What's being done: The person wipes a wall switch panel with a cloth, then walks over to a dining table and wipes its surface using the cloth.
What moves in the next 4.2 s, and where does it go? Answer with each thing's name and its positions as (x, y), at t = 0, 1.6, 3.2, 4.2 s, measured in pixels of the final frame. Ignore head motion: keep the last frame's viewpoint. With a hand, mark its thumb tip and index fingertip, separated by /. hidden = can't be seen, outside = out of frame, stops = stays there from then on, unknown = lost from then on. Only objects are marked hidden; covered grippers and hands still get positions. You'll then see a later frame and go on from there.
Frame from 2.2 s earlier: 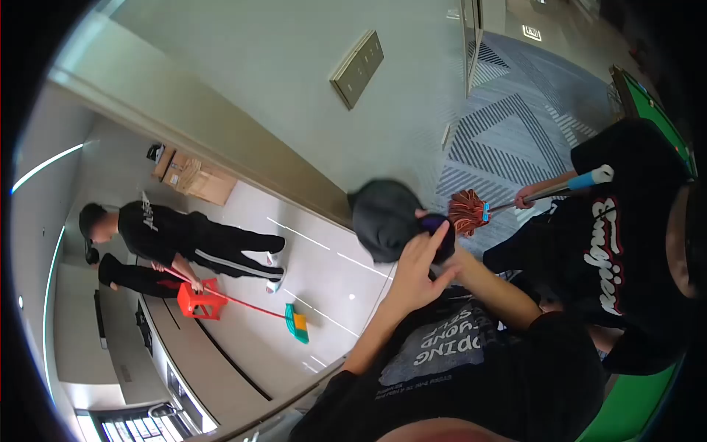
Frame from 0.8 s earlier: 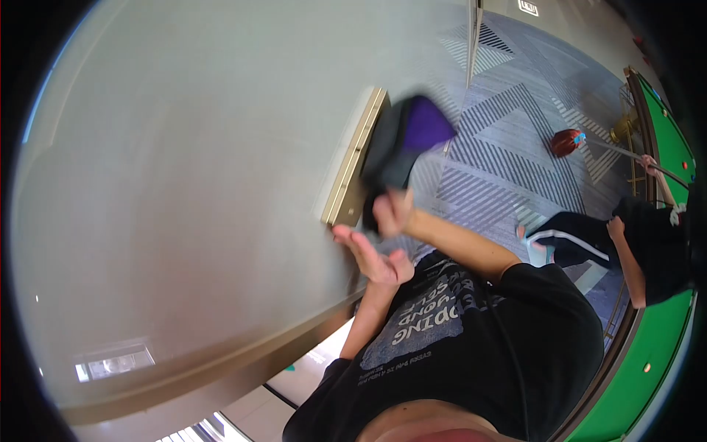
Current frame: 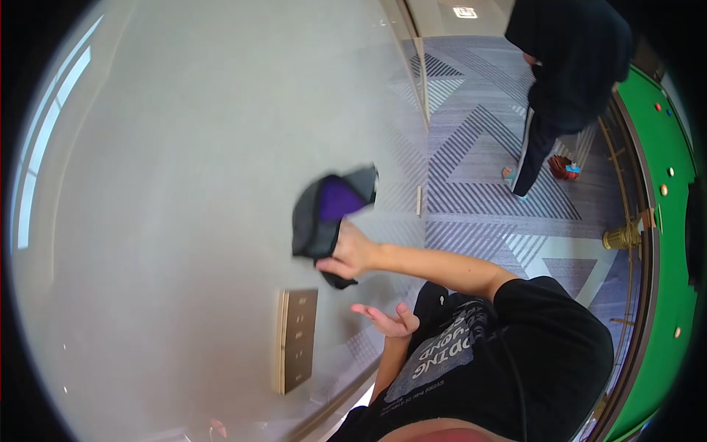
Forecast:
purple and grey cleaning cloth: (329, 212) (420, 6) outside outside
left hand: (396, 305)/(365, 310) (414, 7)/(421, 8) outside outside
right hand: (319, 265)/(311, 251) (420, 13)/(415, 10) outside outside

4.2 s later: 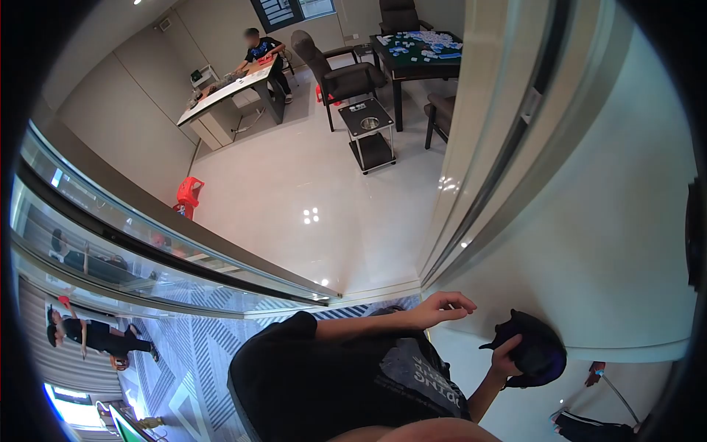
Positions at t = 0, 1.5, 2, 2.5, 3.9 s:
purple and grey cleaning cloth: (531, 349) (578, 322) (546, 339) (646, 288) (633, 400)
left hand: (464, 314)/(474, 311) (517, 339)/(536, 323) (529, 330)/(533, 309) (613, 303)/(613, 288) (637, 271)/(633, 264)
right hand: (522, 336)/(539, 335) (555, 337)/(578, 326) (536, 376)/(529, 368) (641, 305)/(646, 292) (640, 385)/(637, 390)

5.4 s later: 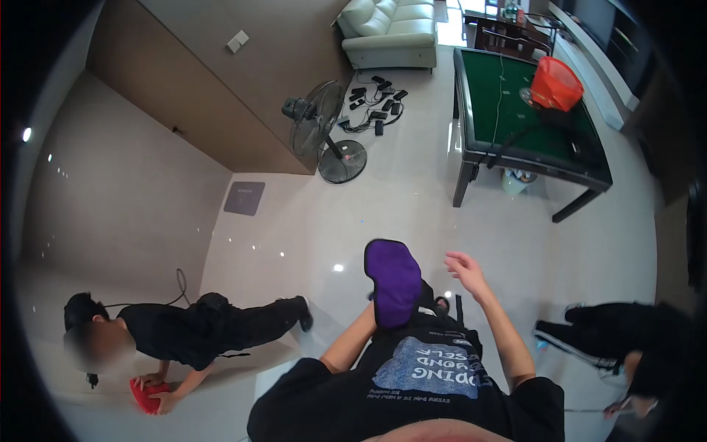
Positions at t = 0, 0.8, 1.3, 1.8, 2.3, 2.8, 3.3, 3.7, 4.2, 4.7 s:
purple and grey cleaning cloth: (393, 281) (396, 164) (442, 110) (457, 92) (461, 96) (477, 96) (530, 98) (528, 105) (518, 106) (482, 107)
left hand: (417, 288)/(418, 270) (417, 92)/(417, 89) (429, 52)/(433, 58) (438, 34)/(442, 38) (451, 30)/(459, 34) (487, 40)/(487, 43) (522, 54)/(527, 55) (528, 60)/(527, 61) (510, 57)/(514, 58) (473, 53)/(477, 59)
right hand: (448, 262)/(445, 256) (413, 88)/(412, 91) (449, 51)/(452, 52) (454, 41)/(461, 47) (468, 42)/(472, 47) (477, 38)/(481, 44) (490, 42)/(496, 48) (485, 46)/(483, 53) (461, 49)/(460, 55) (458, 40)/(463, 46)

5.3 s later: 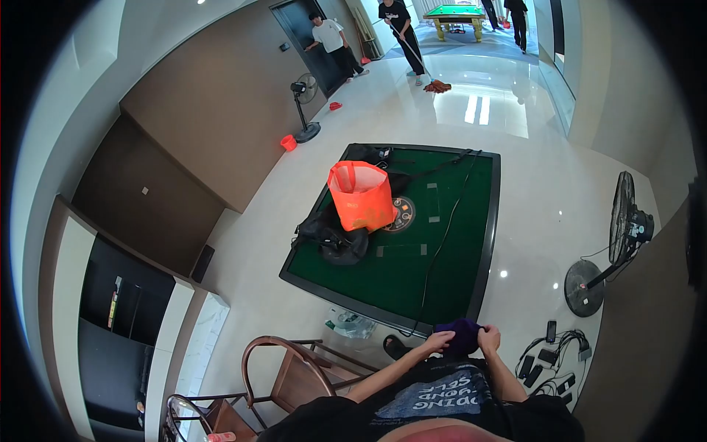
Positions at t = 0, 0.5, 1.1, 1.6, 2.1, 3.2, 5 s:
purple and grey cleaning cloth: (458, 336) (461, 341) (463, 346) (463, 346) (466, 344) (500, 321) (461, 322)
left hand: (453, 333)/(451, 333) (422, 355)/(422, 351) (418, 358)/(416, 353) (480, 334)/(486, 317) (471, 341)/(475, 329) (445, 351)/(454, 344) (421, 391)/(423, 393)
right hand: (482, 329)/(483, 328) (475, 338)/(473, 336) (481, 382)/(480, 384) (477, 379)/(471, 382) (459, 350)/(461, 357) (495, 335)/(494, 341) (443, 330)/(452, 331)

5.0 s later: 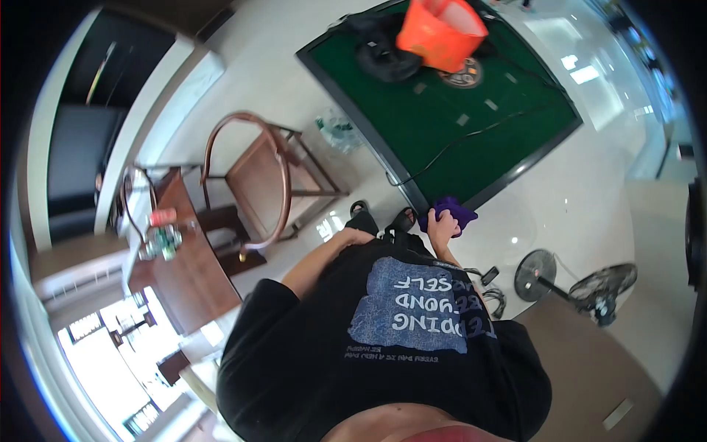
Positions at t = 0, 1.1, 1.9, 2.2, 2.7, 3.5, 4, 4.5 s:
purple and grey cleaning cloth: (451, 214) (413, 231) (291, 264) (238, 303) (225, 303) (201, 325) (193, 341) (173, 346)
left hand: (373, 248)/(373, 251) (346, 285)/(346, 286) (323, 328)/(327, 327) (343, 329)/(346, 327) (298, 373)/(301, 370) (256, 379)/(259, 377) (226, 370)/(230, 369) (182, 348)/(173, 348)
right hand: (432, 208)/(438, 215) (407, 243)/(419, 244) (284, 265)/(287, 255) (230, 302)/(230, 293) (234, 314)/(220, 304) (212, 337)/(203, 332) (201, 346)/(194, 346) (171, 344)/(164, 340)

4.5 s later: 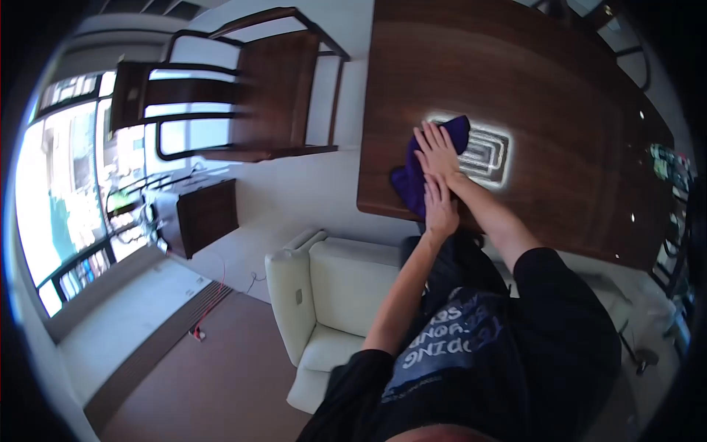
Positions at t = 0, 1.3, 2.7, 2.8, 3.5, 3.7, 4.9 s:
purple and grey cleaning cloth: (426, 166) (449, 15) outside hidden hidden hidden (467, 215)
left hand: (452, 204)/(438, 176) (442, 29)/(438, 13) outside unknown
right hand: (419, 155)/(418, 132) (449, 20)/(466, 7) outside unknown

